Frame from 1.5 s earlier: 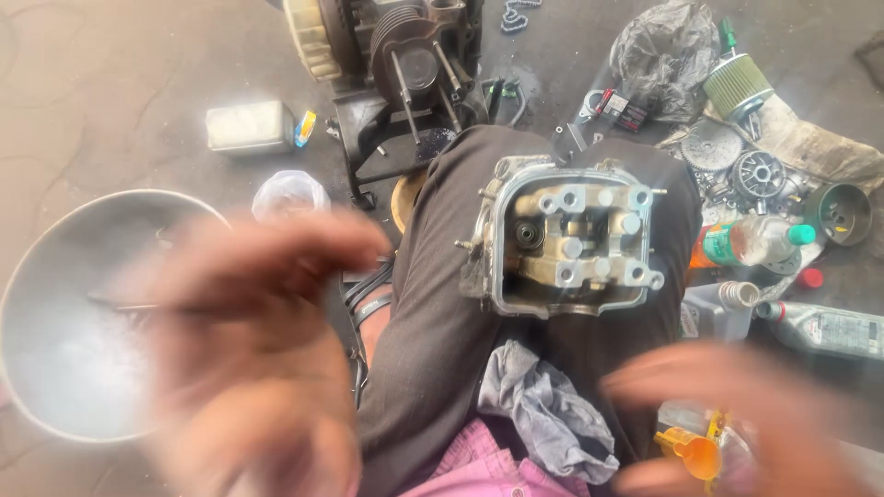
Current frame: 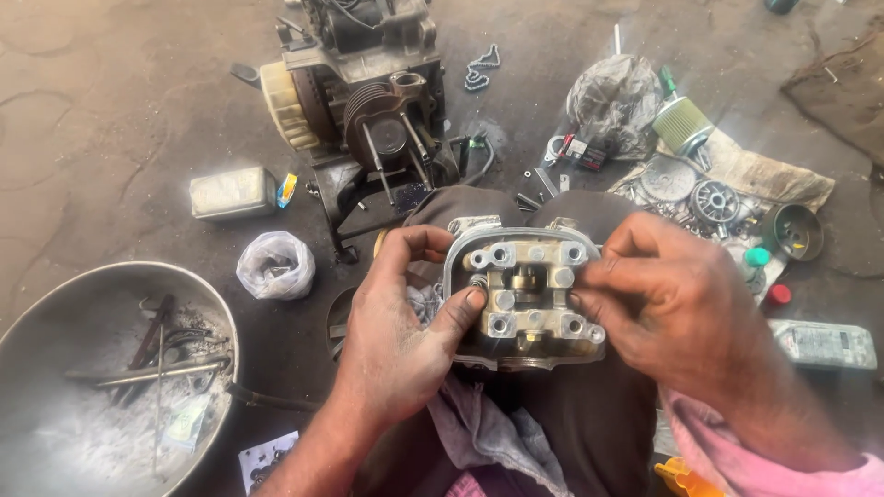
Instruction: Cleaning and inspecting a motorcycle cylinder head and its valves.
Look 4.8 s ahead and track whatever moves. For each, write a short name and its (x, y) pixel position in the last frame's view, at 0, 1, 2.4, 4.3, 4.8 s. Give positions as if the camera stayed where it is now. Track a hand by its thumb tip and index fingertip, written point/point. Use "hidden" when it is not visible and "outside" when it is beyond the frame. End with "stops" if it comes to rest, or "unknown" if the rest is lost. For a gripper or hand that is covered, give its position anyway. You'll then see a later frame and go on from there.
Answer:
metal cylinder head: (522, 294) (498, 310) (501, 325) stops
grey cloth rag: (490, 435) (490, 435) (490, 435) (516, 479) (505, 445)
left hand: (477, 294)/(445, 241) (453, 296)/(437, 247) (437, 327)/(423, 268) (449, 427)/(457, 426) outside/(516, 481)
right hand: (576, 296)/(580, 275) (595, 319)/(609, 240) (541, 330)/(559, 250) (560, 458)/(541, 415) outside/(541, 468)

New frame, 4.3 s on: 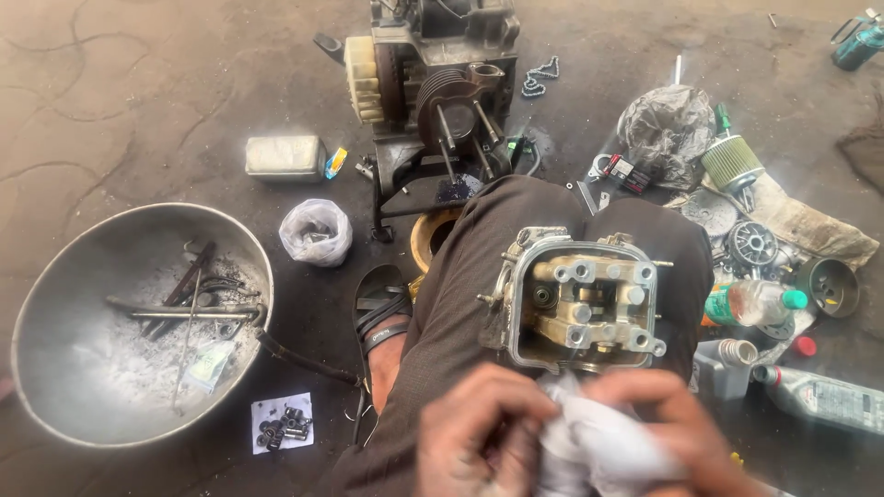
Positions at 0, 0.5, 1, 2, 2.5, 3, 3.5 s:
metal cylinder head: (577, 304) (577, 304) (577, 304) (358, 363) (353, 361) (353, 398) (357, 378)
grey cloth rag: (597, 445) (583, 415) (582, 432) (580, 460) (456, 332) stops
left hand: (520, 395)/(526, 396) (553, 485)/(569, 458) (390, 417)/(380, 401) (400, 426)/(288, 326) (363, 410)/(266, 334) (311, 412)/(265, 380) (320, 403)/(285, 370)
right hand: (610, 444)/(590, 403) (584, 485)/(576, 457) unknown

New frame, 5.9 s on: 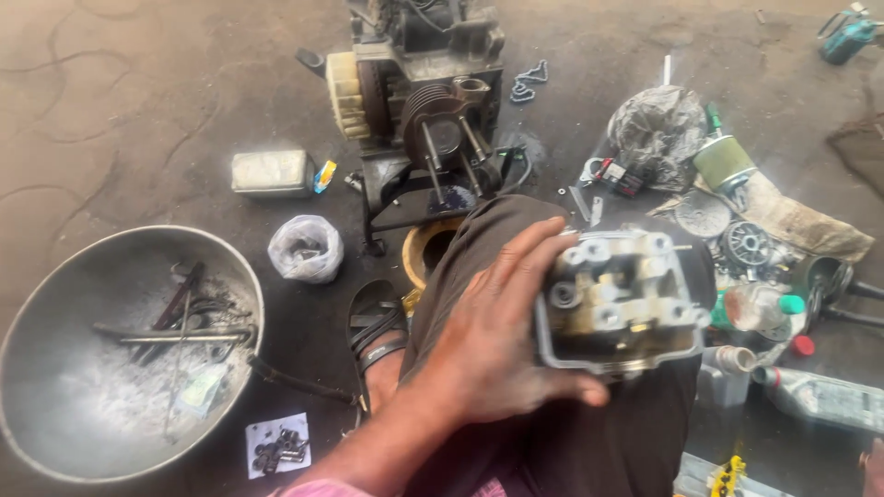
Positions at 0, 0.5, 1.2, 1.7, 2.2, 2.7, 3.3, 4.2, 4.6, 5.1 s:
metal cylinder head: (617, 304) (589, 322) (605, 316) (605, 316) (605, 316) (605, 316) (612, 333) (568, 283) (564, 281) (575, 282)
steel engine valve: hidden hidden (685, 386) (636, 399) (588, 411) (779, 376) (844, 367) (658, 334) (650, 327) (651, 322)
steel engine valve: hidden hidden (684, 396) (627, 390) (554, 382) (533, 418) (505, 354) (463, 263) (458, 261) (469, 266)
left hand: (598, 409)/(556, 234) (542, 320)/(567, 254) (588, 367)/(597, 293) (638, 436)/(634, 408) (582, 405)/(582, 375) (515, 420)/(518, 397) (540, 387)/(533, 379) (458, 238)/(475, 267) (454, 231)/(474, 259) (464, 238)/(481, 270)

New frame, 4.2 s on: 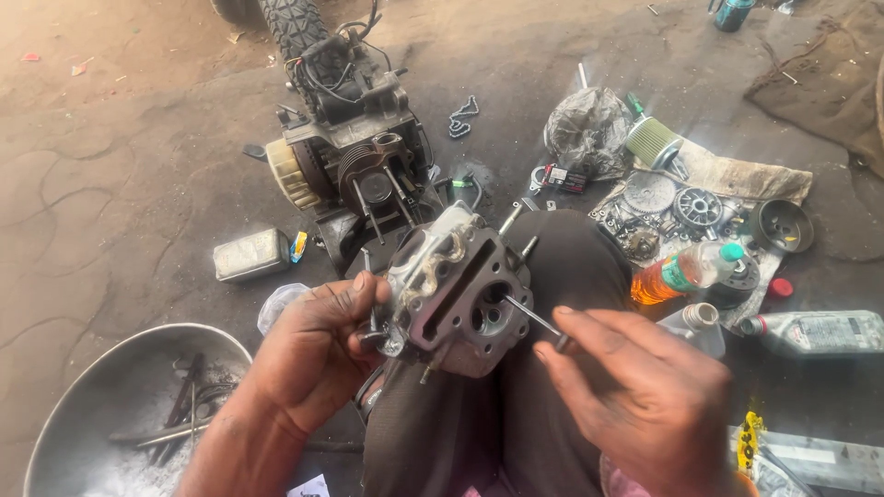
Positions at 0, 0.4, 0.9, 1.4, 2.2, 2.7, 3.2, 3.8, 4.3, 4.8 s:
metal cylinder head: (456, 294) (452, 293) (458, 292) (458, 294) (452, 302) (444, 309) (447, 308) (435, 280) (435, 299) (436, 280)
steel engine valve: (536, 320) (524, 316) (510, 312) (513, 317) (502, 321) (496, 324) hidden hidden hidden hidden
steel engine valve: (372, 297) (367, 297) (376, 298) (377, 302) (378, 317) (375, 315) (369, 315) (375, 334) (376, 335) (375, 328)
left hand: (364, 276)/(382, 298) (359, 271)/(379, 291) (367, 276)/(386, 299) (371, 281)/(391, 305) (377, 296)/(397, 316) (370, 296)/(394, 317) (363, 294)/(385, 315) stops
right hand: (550, 344)/(568, 310) (532, 338)/(548, 306) (503, 354)/(525, 300) (497, 349)/(526, 298) (505, 350)/(518, 198) (515, 326)/(507, 219) (512, 325)/(510, 236) (356, 389)/(359, 347) (416, 362)/(433, 349) (362, 381)/(368, 358)

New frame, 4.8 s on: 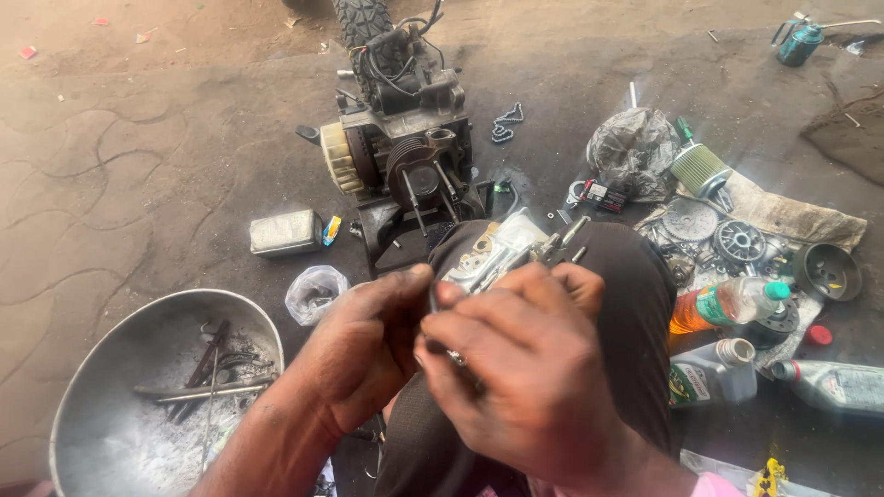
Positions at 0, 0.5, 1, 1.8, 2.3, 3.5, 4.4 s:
metal cylinder head: (497, 262) (496, 287) (482, 295) (482, 295) (480, 297) (488, 295) (352, 264)
steel engine valve: (434, 301) (572, 350) (538, 343) (542, 335) (533, 334) hidden hidden
left hand: (413, 269)/(436, 288) (428, 270)/(445, 266) (413, 274)/(422, 258) (415, 276)/(415, 255) (411, 273)/(409, 255) (421, 272)/(415, 253) (291, 282)/(245, 289)
right hand: (426, 348)/(435, 325) (616, 386)/(627, 352) (551, 381)/(559, 350) (537, 368)/(561, 338) (518, 404)/(559, 339) (468, 417)/(522, 329) (529, 332)/(532, 317)

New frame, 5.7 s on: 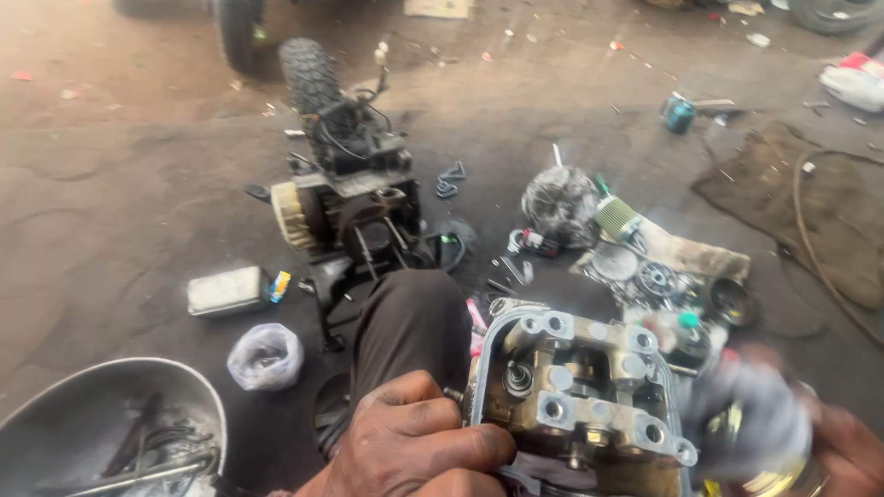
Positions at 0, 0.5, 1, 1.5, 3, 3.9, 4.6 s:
metal cylinder head: (580, 400) (518, 416) (518, 412) (523, 426) (481, 289) stops
grey cloth rag: (746, 421) (609, 406) (620, 397) (624, 380) (606, 352) (541, 373) (551, 382)
left hand: (490, 469)/(487, 467) outside/(467, 483) outside/(473, 465) outside/(506, 351) (420, 278)/(490, 287) (449, 286)/(486, 297) (447, 284)/(485, 299)
right hand: (663, 427)/(642, 400) (665, 395)/(661, 372) (655, 358)/(644, 360) (679, 335)/(663, 345) (643, 297)/(658, 293) (542, 328)/(555, 299) (524, 294)/(535, 277)

